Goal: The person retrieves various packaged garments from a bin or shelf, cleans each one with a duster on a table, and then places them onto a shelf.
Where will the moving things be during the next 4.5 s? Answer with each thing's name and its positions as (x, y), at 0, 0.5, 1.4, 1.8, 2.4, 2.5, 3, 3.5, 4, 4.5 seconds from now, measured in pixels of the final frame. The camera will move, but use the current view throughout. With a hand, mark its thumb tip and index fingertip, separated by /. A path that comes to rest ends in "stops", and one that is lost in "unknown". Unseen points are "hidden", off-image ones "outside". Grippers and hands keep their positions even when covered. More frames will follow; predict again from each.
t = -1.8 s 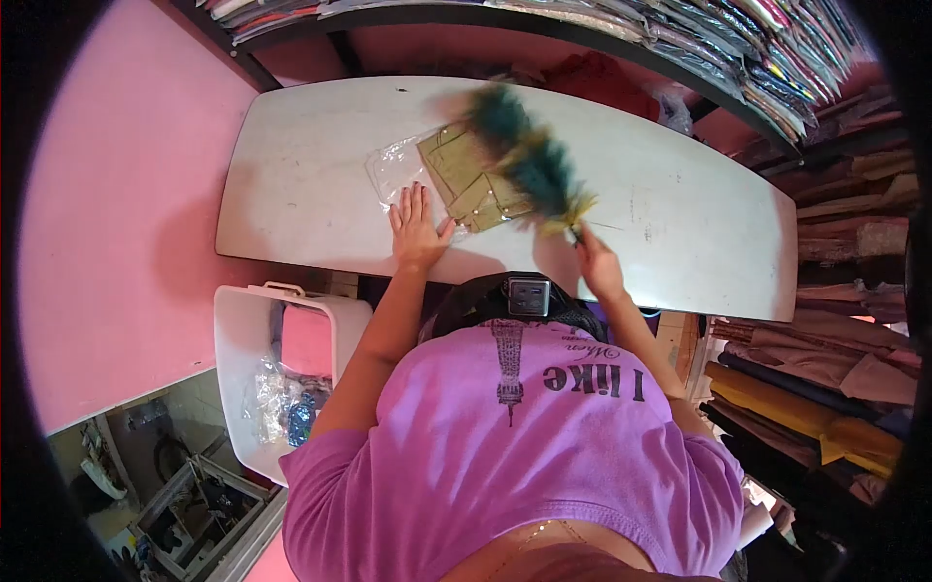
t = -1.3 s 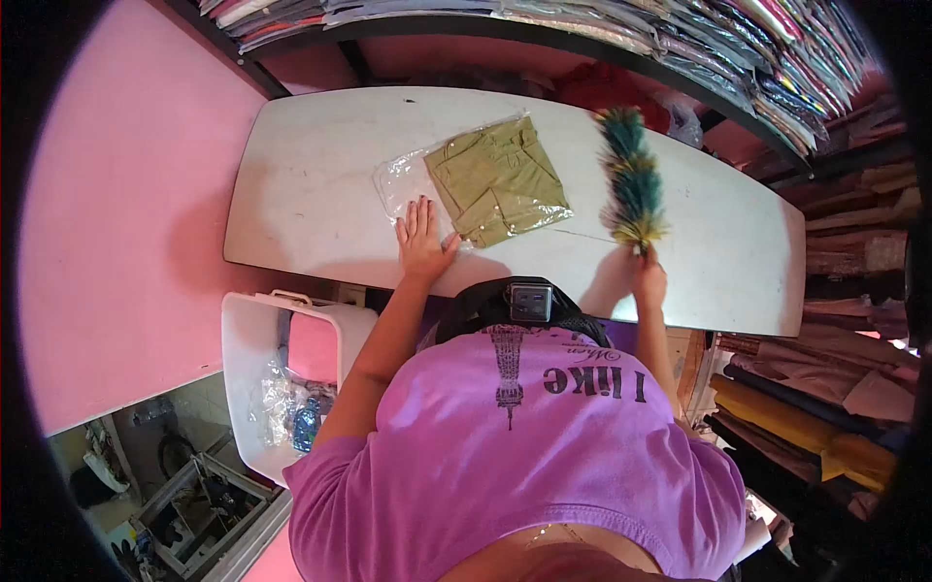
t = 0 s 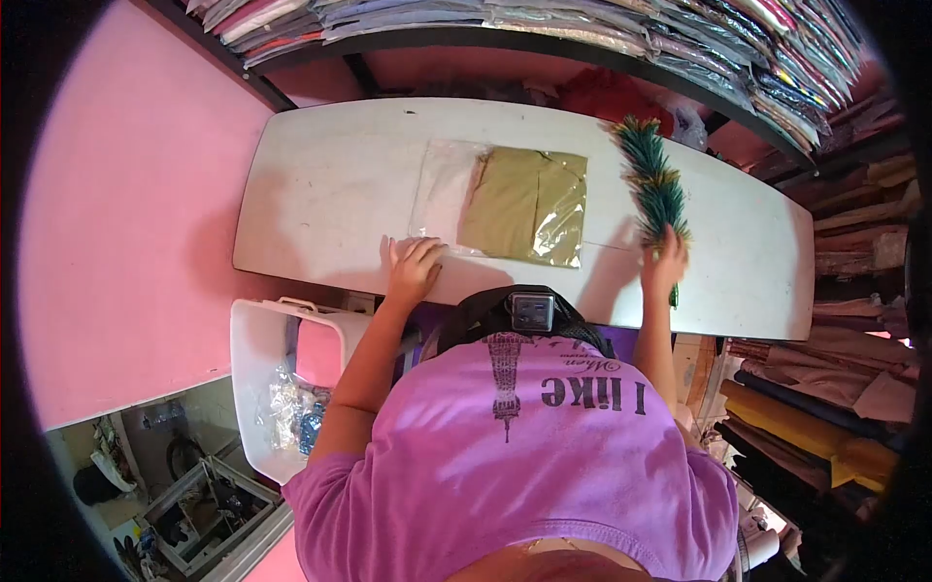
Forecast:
green and yellow feather duster: (655, 189) (628, 183) (477, 239) (474, 258) (480, 212) (496, 187) (609, 185) (548, 219) (519, 197) (522, 167)
left hand: (436, 265)/(443, 251) (414, 249)/(408, 235) (377, 246)/(371, 239) (401, 237)/(383, 215) (463, 255)/(450, 219) unknown
right hand: (646, 248)/(662, 228) (628, 268)/(636, 252) (548, 299)/(544, 273) (553, 301)/(547, 274) (555, 269)/(553, 241) (554, 261)/(553, 234) (609, 276)/(616, 252) (605, 293)/(612, 268) (568, 276)/(569, 250) (552, 252)/(558, 226)

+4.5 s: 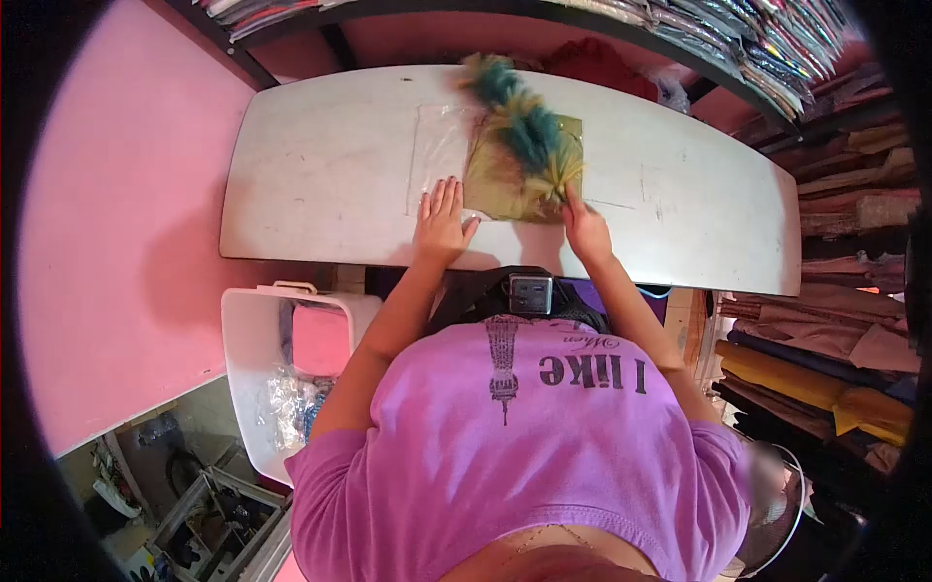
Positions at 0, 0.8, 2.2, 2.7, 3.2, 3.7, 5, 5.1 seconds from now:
green and yellow feather duster: (526, 129) (640, 167) stops
olive green garment in clear plastic bag: (513, 175) (491, 155) (478, 162) (479, 156) (484, 146) (482, 175) (569, 39) outside
left hand: (474, 220)/(457, 183) (413, 190)/(415, 187) (418, 215)/(417, 213) (418, 200)/(438, 186) (414, 198)/(431, 174) (411, 145)/(411, 154) (428, 61)/(440, 18) outside
right hand: (565, 211)/(568, 185) (607, 179)/(615, 163) (538, 220)/(537, 219) (539, 208)/(524, 186) (540, 210)/(527, 189) (537, 136)/(542, 142) (642, 42)/(626, 28) outside

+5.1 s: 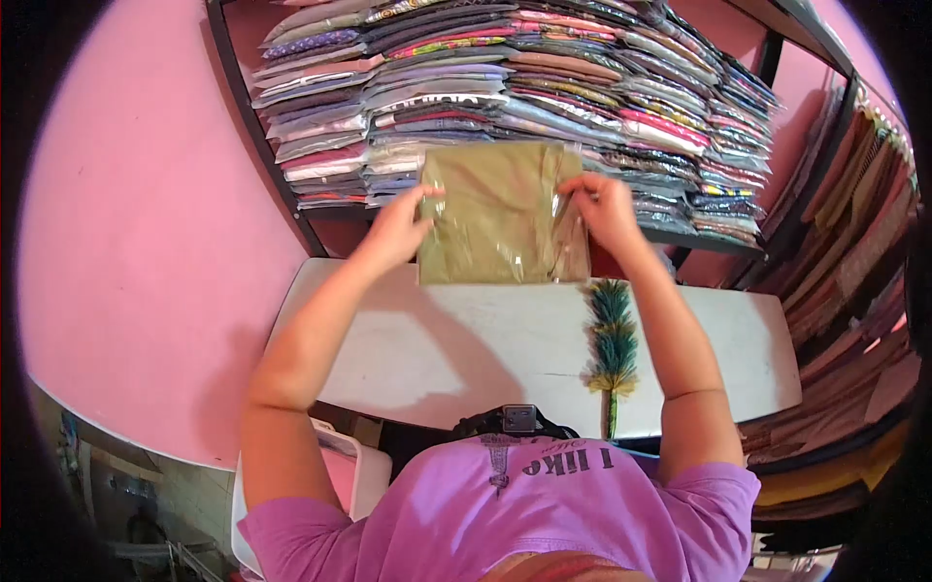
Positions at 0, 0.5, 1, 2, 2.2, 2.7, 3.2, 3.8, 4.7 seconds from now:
olive green garment in clear plastic bag: (502, 212) outside outside hidden hidden hidden hidden hidden hidden
left hand: (427, 222)/(438, 193) outside outside (344, 440)/(331, 426) (323, 478)/(305, 467) (319, 526)/(313, 519) (326, 483)/(325, 478) (310, 485)/(299, 483) (317, 483)/(307, 475)
right hand: (578, 197)/(564, 189) outside outside (585, 342)/(576, 328) (568, 347)/(559, 332) (523, 411)/(517, 385) (519, 448)/(515, 424) (586, 504)/(593, 487) (580, 485)/(583, 470)

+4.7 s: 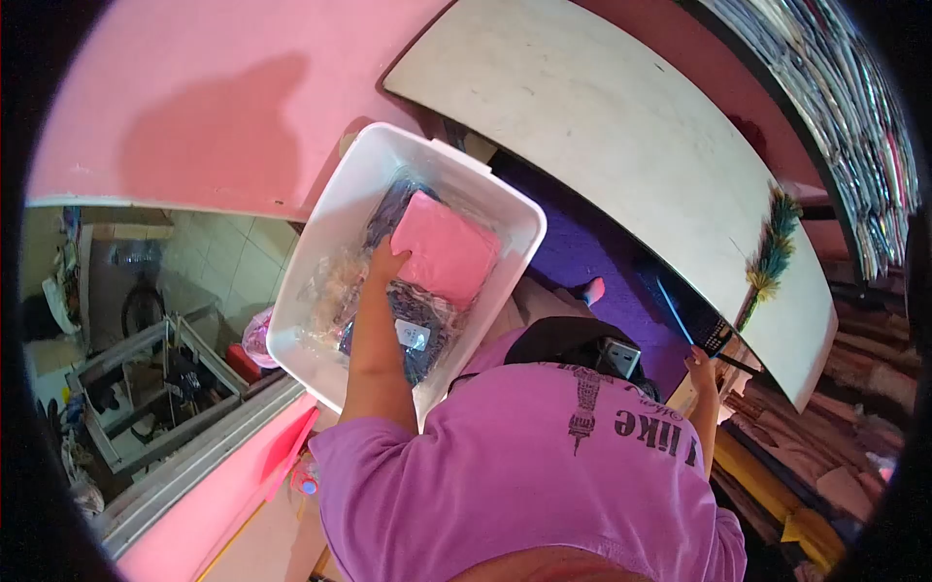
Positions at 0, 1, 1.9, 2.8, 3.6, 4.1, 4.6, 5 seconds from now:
green and yellow feather duster: (773, 250) (797, 264) (856, 276) (856, 276) (788, 261) (767, 222) (751, 223) (768, 204)
pink garment in clear plastic bag: (444, 249) (793, 154) (741, 185) (770, 171) (729, 192) stops
left hand: (408, 250)/(394, 236) (763, 119)/(753, 92) (702, 253)/(704, 244) (770, 139)/(768, 129) (685, 207)/(698, 190) (638, 226)/(648, 206) (682, 211)/(688, 189) (692, 226)/(709, 194)
right hand: (686, 359)/(691, 345) (754, 312)/(764, 303) (767, 235)/(777, 220) (810, 207)/(809, 201) (768, 313)/(776, 308) (751, 292)/(752, 280) (741, 278)/(740, 264) (761, 257)/(762, 247)

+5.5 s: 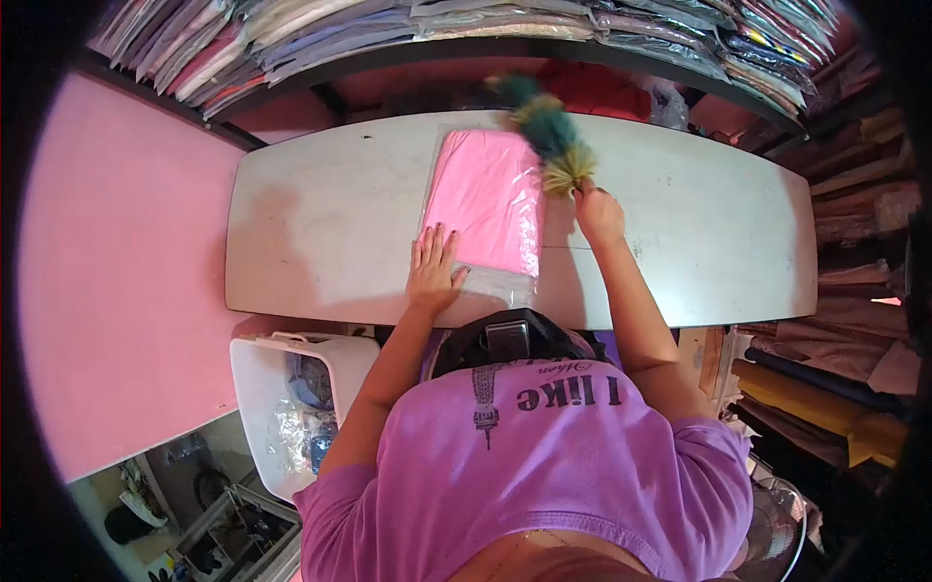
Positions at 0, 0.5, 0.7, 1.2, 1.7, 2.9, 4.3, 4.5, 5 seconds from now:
green and yellow feather duster: (548, 131) (555, 175) (551, 193) (509, 207) (478, 265) (677, 186) (463, 246) (486, 204) (542, 202)
pink garment in clear plastic bag: (486, 201) (486, 201) (486, 201) (486, 201) (486, 201) (542, 158) (501, 238) stops
right hand: (572, 202)/(578, 190) (596, 252)/(603, 229) (585, 267)/(588, 245) (555, 278)/(553, 257) (546, 300)/(540, 280) (667, 252)/(658, 252) (544, 286)/(542, 265) (551, 268)/(553, 249) (607, 276)/(609, 256)

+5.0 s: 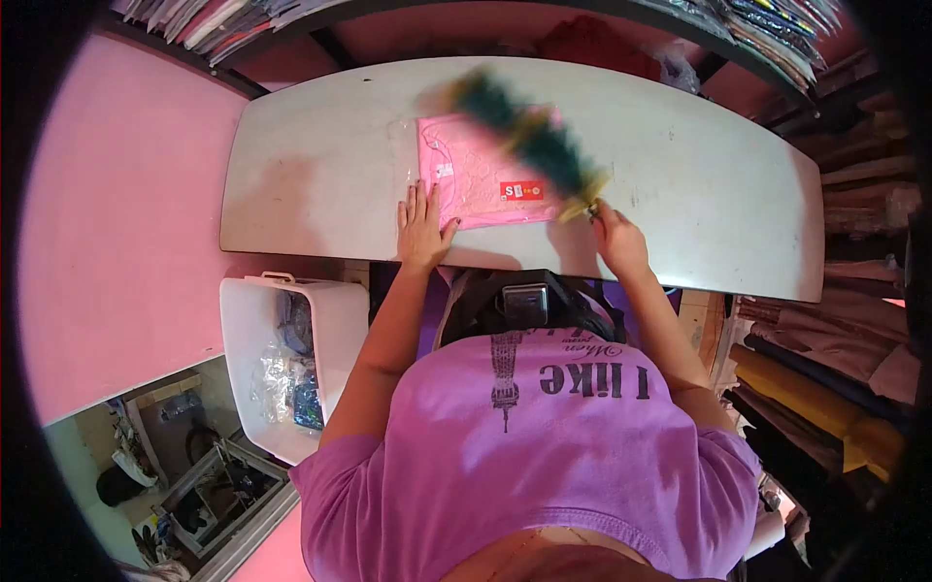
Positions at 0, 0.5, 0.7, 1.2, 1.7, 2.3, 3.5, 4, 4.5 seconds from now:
green and yellow feather duster: (536, 140) (557, 122) (469, 168) (488, 185) (609, 133) (630, 128) stops
pink garment in clear plastic bag: (491, 170) (491, 170) (491, 170) (491, 170) (491, 170) (477, 166) (424, 143) stops
right hand: (601, 220)/(604, 199) (593, 197)/(596, 183) (553, 198)/(550, 184) (569, 237)/(567, 215) (631, 206)/(639, 195) (432, 122)/(434, 109) (507, 192)/(508, 188) (502, 170)/(505, 162) (503, 200)/(490, 173)

